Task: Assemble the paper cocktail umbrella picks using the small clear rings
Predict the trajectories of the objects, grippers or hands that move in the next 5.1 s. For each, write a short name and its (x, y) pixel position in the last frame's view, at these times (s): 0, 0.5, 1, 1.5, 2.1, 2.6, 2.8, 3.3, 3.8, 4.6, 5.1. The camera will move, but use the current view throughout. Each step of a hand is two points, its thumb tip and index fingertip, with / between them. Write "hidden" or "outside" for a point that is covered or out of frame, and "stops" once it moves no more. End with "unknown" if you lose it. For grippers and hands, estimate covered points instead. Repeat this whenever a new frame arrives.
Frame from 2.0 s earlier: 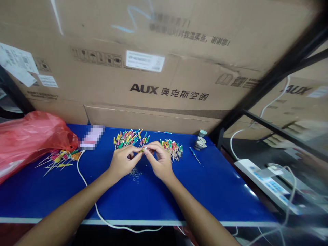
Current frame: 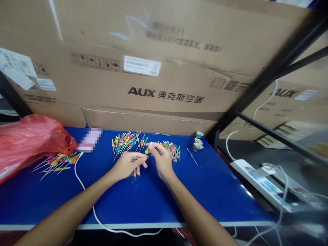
yellow paper cocktail umbrella: (147, 151) (147, 151) (144, 153) (144, 152) (144, 151) (178, 144) (176, 146) (180, 146) (175, 144) (186, 157) (186, 157)
left hand: (145, 158)/(149, 159) (145, 157)/(146, 157) (143, 155)/(142, 157) (143, 156)/(142, 157) (144, 157)/(144, 155) (137, 150)/(138, 149) (139, 152)/(139, 151) (140, 163)/(141, 154) (137, 156)/(139, 152) (141, 153)/(140, 149) (142, 154)/(141, 155)
right hand: (150, 145)/(147, 145) (149, 146)/(145, 144) (143, 151)/(140, 155) (143, 151)/(141, 154) (144, 148)/(142, 153) (178, 144)/(178, 143) (174, 146)/(174, 146) (179, 145)/(175, 145) (174, 140)/(171, 141) (146, 147)/(144, 144) (142, 152)/(141, 150)

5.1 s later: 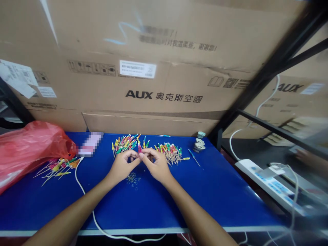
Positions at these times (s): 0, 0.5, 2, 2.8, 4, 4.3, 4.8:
pink paper cocktail umbrella: (139, 150) (140, 149) (140, 148) (140, 145) (139, 145) (141, 150) (145, 155)
right hand: (140, 154)/(140, 153) (145, 151)/(144, 154) (147, 152)/(147, 155) (144, 155)/(140, 152) (142, 154)/(139, 151) (142, 154)/(138, 153) (144, 154)/(141, 153)

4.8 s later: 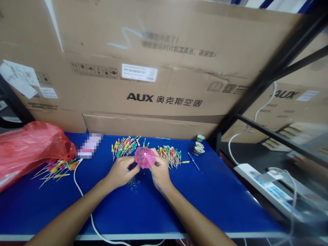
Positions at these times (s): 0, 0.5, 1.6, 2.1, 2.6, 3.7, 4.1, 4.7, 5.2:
pink paper cocktail umbrella: (145, 158) (146, 157) (135, 158) (133, 157) (136, 157) (133, 155) (133, 155) (133, 155) (138, 161)
left hand: (140, 164)/(139, 165) (140, 165)/(140, 167) (134, 150)/(136, 150) (135, 151)/(134, 152) (139, 158)/(137, 160) (136, 155)/(131, 159) (136, 156)/(130, 159) (137, 156)/(131, 159) (142, 165)/(139, 165)
right hand: (144, 157)/(141, 156) (145, 159)/(143, 157) (136, 162)/(134, 161) (135, 164)/(132, 169) (137, 165)/(132, 167) (136, 171)/(134, 174) (138, 170)/(136, 171) (137, 169)/(136, 170) (145, 156)/(142, 157)

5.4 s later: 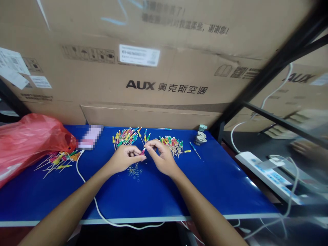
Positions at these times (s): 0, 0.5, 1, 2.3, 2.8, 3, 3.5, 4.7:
pink paper cocktail umbrella: (142, 153) (142, 152) (141, 151) (143, 148) (143, 147) (148, 143) (178, 139) hidden
left hand: (145, 157)/(142, 158) (144, 157)/(142, 156) (141, 153)/(140, 153) (143, 152)/(141, 154) (143, 150)/(141, 153) (145, 153)/(144, 146) (143, 154)/(144, 149) (144, 154)/(146, 153)
right hand: (147, 147)/(145, 148) (148, 148)/(144, 145) (143, 150)/(142, 150) (143, 147)/(142, 149) (143, 149)/(140, 150) (150, 142)/(148, 142) (178, 138)/(178, 137) (142, 155)/(140, 153)

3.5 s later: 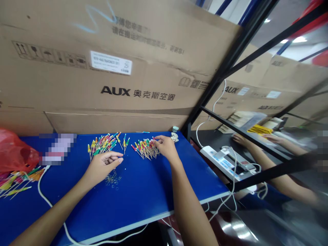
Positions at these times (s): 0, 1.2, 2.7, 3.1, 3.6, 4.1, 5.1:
right hand: (155, 140)/(155, 139) (121, 161)/(119, 159) (124, 151)/(121, 152) (126, 150)/(123, 152) (128, 150)/(128, 154) stops

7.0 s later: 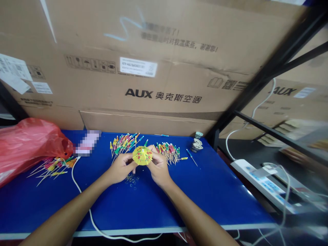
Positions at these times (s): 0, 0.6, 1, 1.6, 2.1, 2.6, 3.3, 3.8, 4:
yellow paper cocktail umbrella: (142, 156) (145, 156) (146, 156) (143, 152) (137, 155) (134, 155) stops
left hand: (139, 160)/(139, 166) (138, 161)/(139, 167) (140, 161)/(140, 167) (142, 159)/(143, 160) (136, 148)/(137, 147) (136, 150)/(134, 151) (135, 152)/(129, 154) (136, 154)/(131, 155) (137, 154)/(131, 154)
right hand: (145, 155)/(139, 159) (143, 159)/(142, 157) (144, 159)/(144, 157) (144, 155)/(143, 156) (137, 157)/(137, 161) (137, 161)/(135, 165) (141, 169)/(131, 168) (136, 169)/(132, 171) (135, 169)/(132, 170)

